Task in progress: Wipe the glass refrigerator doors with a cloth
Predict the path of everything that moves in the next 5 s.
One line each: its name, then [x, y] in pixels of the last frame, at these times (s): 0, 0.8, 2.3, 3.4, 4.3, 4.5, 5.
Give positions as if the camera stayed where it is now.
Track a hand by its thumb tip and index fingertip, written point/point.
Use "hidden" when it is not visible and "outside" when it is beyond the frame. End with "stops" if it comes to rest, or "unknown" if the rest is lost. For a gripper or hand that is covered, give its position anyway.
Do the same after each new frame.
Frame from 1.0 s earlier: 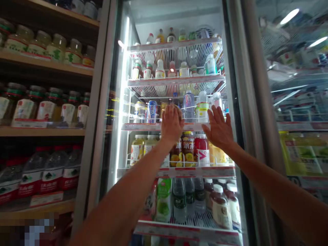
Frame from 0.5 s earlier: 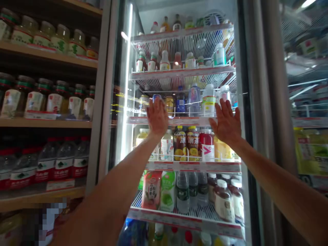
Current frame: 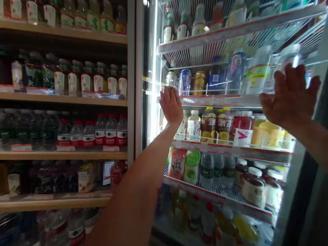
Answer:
small white cloth: [170, 94] [222, 104] [220, 112] [264, 149] [223, 167] [199, 128] [165, 131]
left hand: [183, 96]/[179, 88] [219, 116]/[226, 106] [216, 121]/[222, 109] [253, 154]/[274, 153] [216, 171]/[230, 169] [202, 143]/[211, 134] [176, 140]/[174, 130]
right hand: [264, 94]/[281, 70] [243, 102]/[258, 80] [242, 118]/[249, 98] [307, 133]/outside [246, 146]/[250, 129] [238, 152]/[236, 136] [237, 151]/[242, 135]

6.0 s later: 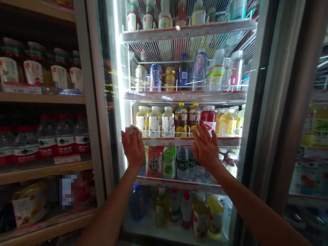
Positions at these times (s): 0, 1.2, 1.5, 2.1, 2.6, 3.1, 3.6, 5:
small white cloth: [132, 133] [128, 120] [177, 127] [169, 127] [191, 137] [196, 120] [165, 108] [171, 151]
left hand: [142, 140]/[138, 129] [139, 125]/[133, 115] [174, 136]/[178, 125] [168, 134]/[172, 124] [185, 143]/[195, 137] [193, 130]/[200, 120] [172, 118]/[171, 106] [171, 161]/[177, 153]
right hand: [194, 142]/[193, 129] [194, 142]/[194, 128] [195, 142]/[195, 128] [203, 136]/[205, 121] [203, 133]/[206, 118] [208, 128]/[211, 111] [209, 128]/[212, 112] [194, 160]/[192, 146]

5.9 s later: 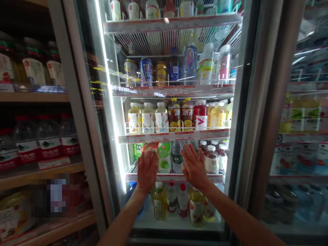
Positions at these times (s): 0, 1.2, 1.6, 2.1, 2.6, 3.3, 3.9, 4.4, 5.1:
small white cloth: [150, 154] [147, 134] [136, 118] [185, 115] [201, 99] [209, 157] [194, 160] [192, 142] [162, 102]
left hand: [154, 166]/[157, 157] [155, 143]/[155, 132] [150, 127]/[146, 114] [189, 131]/[195, 120] [206, 116]/[213, 103] [202, 167]/[214, 160] [190, 165]/[200, 160] [188, 149]/[200, 143] [167, 112]/[169, 101]
right hand: [185, 162]/[182, 149] [193, 153]/[193, 139] [208, 146]/[211, 133] [225, 144]/[231, 130] [238, 144]/[247, 128] [228, 150]/[231, 136] [216, 149]/[215, 135] [212, 143]/[213, 129] [213, 125]/[216, 110]

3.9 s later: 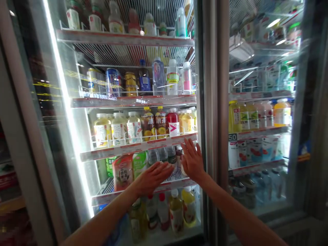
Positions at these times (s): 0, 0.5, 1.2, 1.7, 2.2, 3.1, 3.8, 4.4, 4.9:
small white cloth: [167, 169] [163, 151] [127, 114] [126, 116] [140, 115] [62, 118] [125, 127] [116, 144] [126, 148]
left hand: [163, 175]/[172, 167] [159, 158]/[170, 151] [134, 124]/[135, 112] [127, 126]/[131, 114] [139, 125]/[143, 113] [84, 120]/[75, 109] [122, 136]/[121, 123] [122, 152]/[122, 141] [122, 156]/[122, 144]
right hand: [184, 155]/[182, 142] [181, 150]/[178, 137] [180, 133]/[179, 119] [162, 125]/[159, 110] stops

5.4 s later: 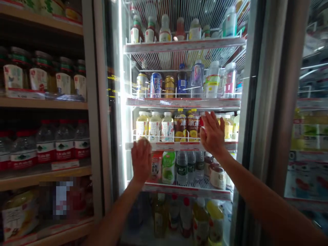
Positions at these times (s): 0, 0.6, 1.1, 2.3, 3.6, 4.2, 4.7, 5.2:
small white cloth: [142, 145] [151, 161] [147, 170] [228, 117] [224, 175] [203, 174] [195, 187] [200, 196]
left hand: [151, 156]/[151, 146] [153, 171]/[157, 162] [150, 177]/[152, 167] [153, 164]/[144, 149] [181, 181]/[182, 167] [176, 186]/[176, 172] [174, 186]/[174, 172] [174, 195]/[176, 181]
right hand: [202, 129]/[202, 114] [202, 129]/[202, 114] [203, 128]/[201, 115] [221, 128]/[227, 113] [230, 182]/[218, 172] [211, 181]/[201, 175] [200, 195]/[191, 189] [209, 203]/[197, 197]

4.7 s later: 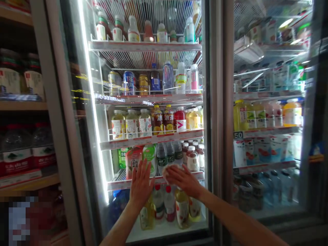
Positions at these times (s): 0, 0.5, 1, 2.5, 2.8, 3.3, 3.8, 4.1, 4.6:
small white cloth: [170, 172] [175, 179] [196, 172] [152, 166] [147, 168] [131, 173] [114, 180] [100, 150] [136, 146]
left hand: [151, 176]/[150, 162] [152, 183]/[152, 170] [156, 181]/[156, 168] [132, 176]/[127, 163] [127, 176]/[122, 163] [111, 180]/[105, 166] [91, 184]/[86, 169] [84, 189]/[78, 173] [99, 184]/[94, 169]
right hand: [175, 178]/[167, 175] [183, 183]/[172, 181] [203, 178]/[192, 172] [157, 174]/[148, 169] [151, 176]/[142, 171] [136, 179]/[125, 174] [118, 186]/[108, 181] [105, 163]/[93, 157] [137, 161]/[127, 154]

